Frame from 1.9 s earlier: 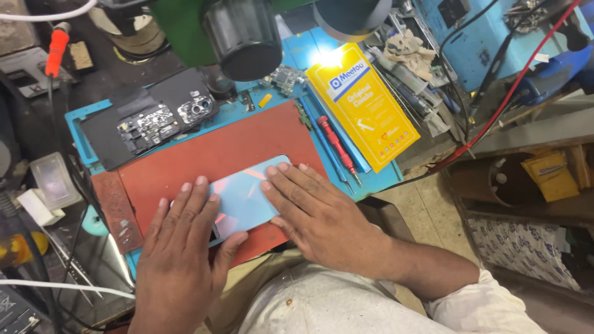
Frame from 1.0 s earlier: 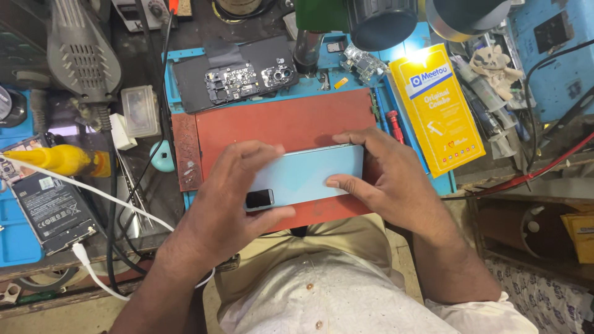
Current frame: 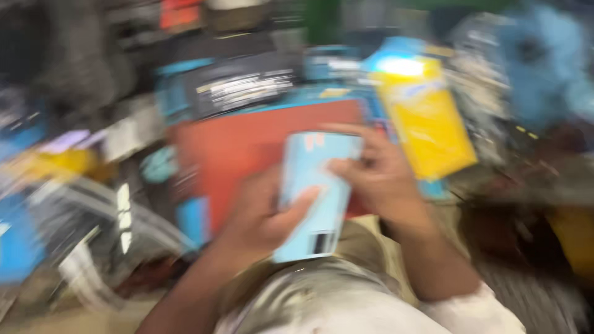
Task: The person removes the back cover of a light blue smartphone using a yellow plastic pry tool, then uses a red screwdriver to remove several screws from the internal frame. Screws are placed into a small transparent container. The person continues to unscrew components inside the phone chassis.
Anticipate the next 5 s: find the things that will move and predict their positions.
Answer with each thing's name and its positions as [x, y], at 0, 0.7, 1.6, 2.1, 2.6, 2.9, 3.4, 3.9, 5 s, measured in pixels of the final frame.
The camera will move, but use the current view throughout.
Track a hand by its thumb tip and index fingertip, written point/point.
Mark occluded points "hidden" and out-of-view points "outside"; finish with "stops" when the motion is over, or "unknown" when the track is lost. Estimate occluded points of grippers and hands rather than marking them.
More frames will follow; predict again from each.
smartphone body: [316, 197] [262, 183] [258, 184] [256, 183] [294, 207] [306, 225] [310, 239] [317, 231] [303, 202]
light blue phone back cover: [316, 196] [261, 183] [256, 184] [254, 183] [294, 207] [306, 225] [311, 239] [318, 230] [302, 202]
yellow Meetoo box: [425, 118] [431, 117] [425, 79] [401, 81] stops
yellow knife-style pry tool: hidden hidden [454, 142] [454, 142] [461, 117] [550, 184] [399, 187] [399, 176] [389, 178]
left hand: [312, 197]/[312, 182] [262, 174]/[266, 161] [258, 175]/[260, 164] [255, 175]/[258, 161] [292, 198]/[283, 160] [305, 217]/[291, 162] [310, 236]/[296, 180] [315, 228]/[302, 162] [306, 180]/[300, 145]
right hand: [336, 170]/[332, 138] [425, 149]/[468, 114] [437, 99]/[436, 77] [456, 134]/[464, 121] [459, 143]/[470, 125] [498, 165]/[523, 162] [361, 185]/[365, 174] [364, 176]/[364, 166] [345, 183]/[353, 175]

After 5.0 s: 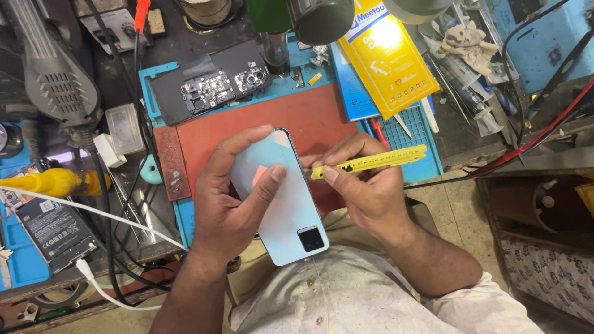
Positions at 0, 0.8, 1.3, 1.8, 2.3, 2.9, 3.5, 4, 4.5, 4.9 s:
smartphone body: [278, 197] [272, 179] [281, 172] [277, 178] [281, 179] [271, 174] [267, 173] stops
light blue phone back cover: [278, 197] [274, 183] [285, 167] [394, 82] [397, 72] stops
yellow knife-style pry tool: [368, 162] [347, 170] [397, 152] [447, 187] [479, 87] [437, 130] stops
red screwdriver: [379, 132] [379, 132] [379, 132] [379, 132] [379, 132] [388, 136] [419, 146] [263, 139] [229, 153] [235, 137]
left hand: [281, 173]/[271, 137] [300, 184]/[314, 135] [271, 220]/[226, 140] [264, 212]/[233, 128] [266, 211]/[241, 130] [263, 210]/[230, 137] [257, 215]/[209, 139] [252, 211]/[191, 131] [249, 211]/[189, 132] [250, 210]/[185, 133]
right hand: [327, 172]/[335, 163] [321, 178]/[340, 169] [339, 170]/[356, 170] [435, 129]/[431, 126] [469, 109]/[489, 90] [393, 144]/[402, 137] [424, 151]/[433, 135] [263, 156]/[274, 108] [241, 163]/[234, 137] [232, 154]/[220, 117]

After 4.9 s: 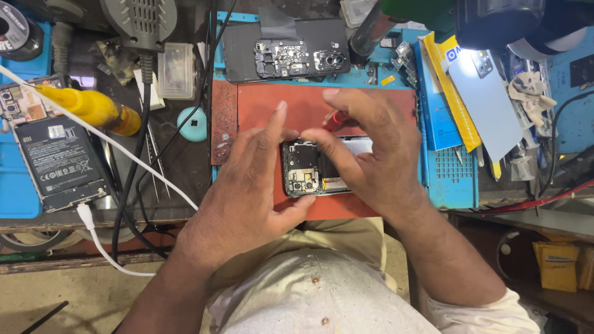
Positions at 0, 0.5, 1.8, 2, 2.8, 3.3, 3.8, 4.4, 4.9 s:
smartphone body: [339, 166] [343, 165] [346, 167] [345, 167] [345, 167] [345, 167] [341, 165] [323, 169] [342, 166]
red screwdriver: [334, 122] [344, 122] [350, 128] [374, 127] [362, 137] [340, 136] [321, 129] [323, 126] [324, 123]
tiny screw: hidden hidden hidden [330, 140] [307, 122] [298, 120] stops
left hand: [308, 200]/[278, 102] [310, 199]/[281, 103] [311, 163]/[312, 128] [315, 160]/[313, 128] [298, 125]/[301, 122] [297, 173]/[285, 122] [305, 204]/[269, 109] [286, 181]/[261, 107] [305, 204]/[276, 110]
right hand: [312, 138]/[327, 96] [328, 136]/[340, 92] [331, 150]/[363, 92] [347, 143]/[396, 95] [338, 150]/[388, 109] [322, 147]/[356, 105] [301, 143]/[322, 102] [309, 149]/[330, 110] [316, 143]/[326, 96]

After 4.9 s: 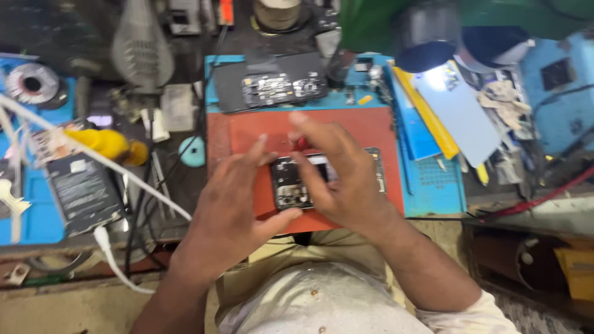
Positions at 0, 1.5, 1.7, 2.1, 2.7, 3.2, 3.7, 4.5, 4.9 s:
red screwdriver: [301, 142] [317, 143] [327, 138] [324, 144] [344, 150] [353, 151] [344, 172] [317, 184] [326, 170]
left hand: [295, 215]/[262, 134] [284, 174]/[275, 151] [292, 175]/[285, 152] [283, 176]/[280, 162] [293, 165]/[285, 164] [283, 149]/[275, 148] [271, 133]/[266, 134] [302, 218]/[271, 144] [302, 216]/[271, 144]
right hand: [299, 160]/[299, 120] [305, 156]/[326, 108] [315, 154]/[343, 106] [311, 157]/[335, 110] [328, 161]/[360, 121] [336, 164]/[375, 125] [329, 183]/[360, 143] [305, 195]/[313, 158] [315, 187]/[318, 149]

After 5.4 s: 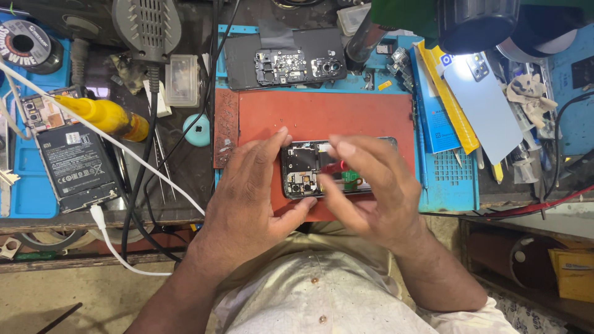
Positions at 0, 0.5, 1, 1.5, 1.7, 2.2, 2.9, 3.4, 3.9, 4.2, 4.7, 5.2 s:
red screwdriver: [334, 167] [368, 163] [355, 164] [357, 166] [361, 166] [321, 179] [296, 177] [300, 180] [303, 175] [301, 181] [308, 173] [351, 161]
left hand: [308, 205]/[282, 127] [315, 202]/[299, 140] [312, 206]/[293, 137] [312, 206]/[293, 137] [312, 207]/[293, 137] [297, 207]/[278, 130] [293, 211]/[256, 115] [289, 208]/[253, 115] [290, 205]/[254, 115] [291, 206]/[254, 115] [298, 205]/[258, 112] [297, 195]/[285, 147]
right hand: [328, 178]/[347, 141] [344, 175]/[390, 135] [339, 176]/[381, 136] [339, 177]/[381, 139] [340, 177]/[386, 139] [311, 193]/[334, 156] [287, 185]/[295, 147] [300, 186]/[301, 150] [301, 188]/[307, 151] [293, 191]/[308, 153] [299, 190]/[322, 147] [333, 176]/[383, 130]

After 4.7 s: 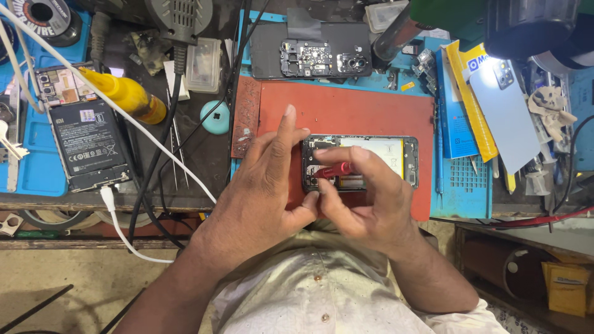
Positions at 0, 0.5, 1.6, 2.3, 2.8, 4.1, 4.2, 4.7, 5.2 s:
red screwdriver: [333, 171] [377, 162] [362, 173] [403, 162] [368, 188] [348, 190] [347, 182] [344, 189] [381, 188]
left hand: [315, 202]/[287, 105] [317, 192]/[310, 143] [301, 184]/[308, 162] [303, 123]/[308, 119] [310, 196]/[319, 133] [308, 200]/[304, 126] [309, 200]/[305, 127] [308, 199]/[307, 127] [312, 202]/[317, 142]
right hand: [319, 187]/[355, 146] [355, 176]/[415, 133] [341, 182]/[390, 156] [376, 172]/[440, 140] [349, 198]/[399, 171] [331, 202]/[352, 166] [338, 202]/[357, 163] [338, 200]/[360, 175] [355, 197]/[418, 164]

